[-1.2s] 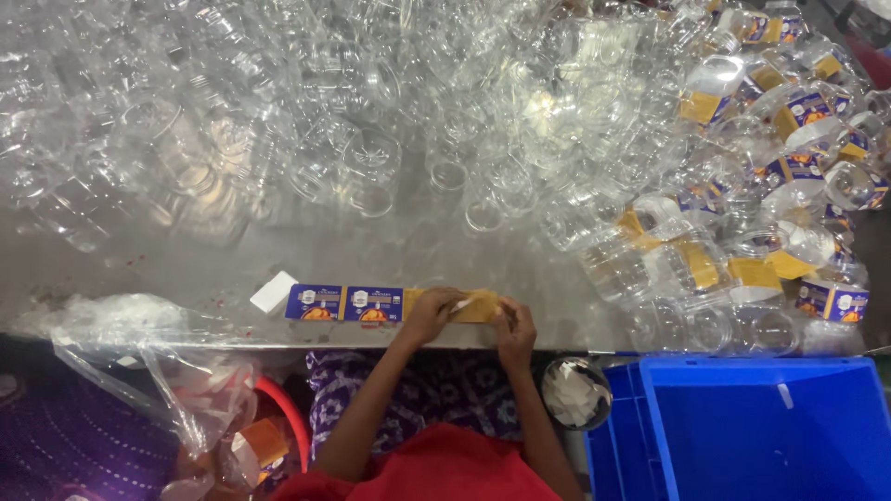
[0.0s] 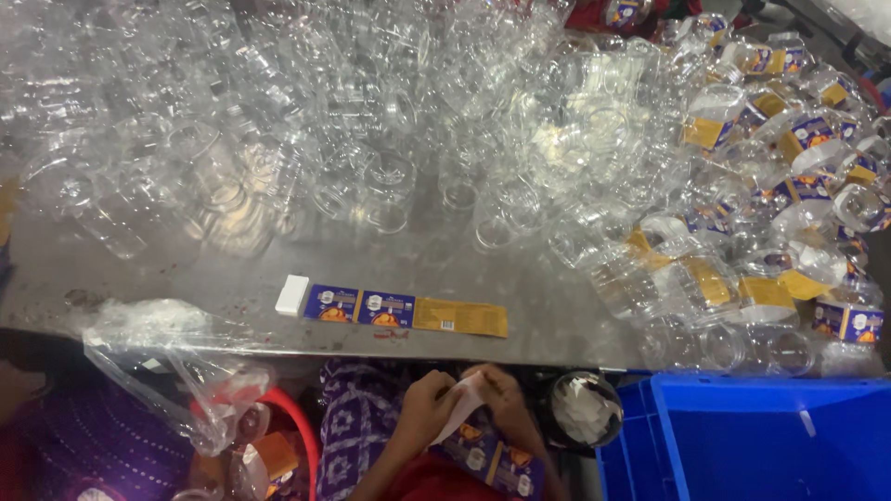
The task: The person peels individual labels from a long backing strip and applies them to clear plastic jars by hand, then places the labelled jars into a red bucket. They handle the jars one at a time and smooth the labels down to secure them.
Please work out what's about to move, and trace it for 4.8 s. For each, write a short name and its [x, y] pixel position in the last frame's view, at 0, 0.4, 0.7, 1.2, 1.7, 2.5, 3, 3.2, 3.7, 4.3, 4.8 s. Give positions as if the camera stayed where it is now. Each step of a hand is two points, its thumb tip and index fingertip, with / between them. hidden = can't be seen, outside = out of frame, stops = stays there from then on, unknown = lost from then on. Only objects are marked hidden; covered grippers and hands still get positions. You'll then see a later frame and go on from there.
purple and yellow label: [476, 443] [473, 447] [476, 443] [480, 434] [396, 379] [463, 434] [458, 406] [454, 400] [454, 378] [587, 374] [595, 361]
clear plastic jar: [387, 191] [387, 191] [387, 191] [387, 191] [387, 191] [387, 191] [387, 191] [387, 191] [387, 191] [387, 191] [401, 286]
small white backing paper scrap: hidden hidden hidden hidden hidden [475, 374] [583, 383] [592, 384] hidden hidden hidden
left hand: [460, 390]/[453, 390] [462, 394]/[464, 387] [460, 391]/[461, 386] [470, 397]/[477, 381] [324, 333]/[329, 325] [474, 400]/[477, 393] [462, 387]/[461, 368] [457, 379]/[458, 366] [453, 363]/[449, 353] [407, 199]/[379, 179] [425, 323]/[387, 293]
right hand: [479, 378]/[470, 379] [468, 384]/[458, 371] [512, 359]/[491, 361] [525, 360]/[517, 359] [468, 425]/[473, 417] [482, 388]/[478, 375] [597, 387]/[591, 378] [571, 388]/[575, 389] [502, 408]/[522, 384] [592, 373]/[589, 364] [612, 353]/[611, 343]

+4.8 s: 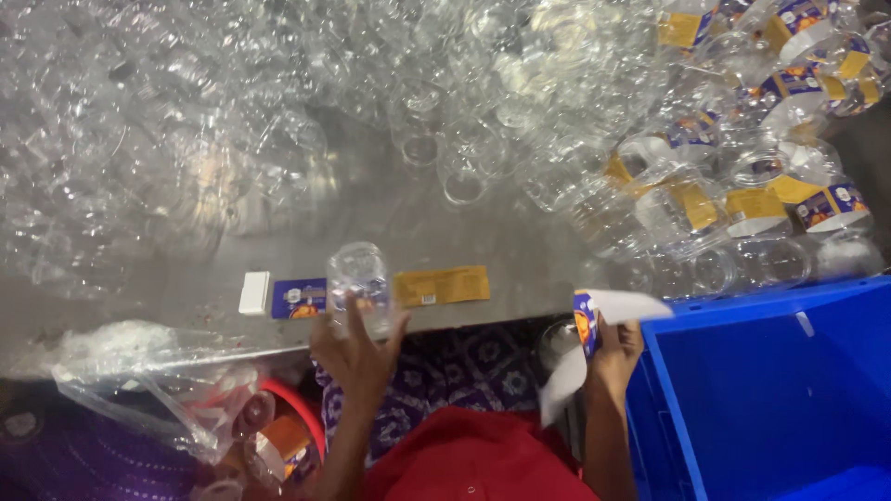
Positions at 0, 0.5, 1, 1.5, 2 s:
purple and yellow label: [588, 323] [511, 313] [474, 397] [475, 423] [452, 373]
clear plastic jar: [359, 288] [389, 298] [436, 418] [444, 429] [441, 375]
left hand: [399, 314]/[349, 294] [399, 309]/[350, 271] [426, 402]/[416, 375] [432, 448]/[418, 412] [411, 386]/[411, 372]
right hand: [604, 312]/[603, 301] [539, 318]/[543, 313] [507, 369]/[505, 362] [491, 389]/[490, 379] [474, 355]/[475, 343]

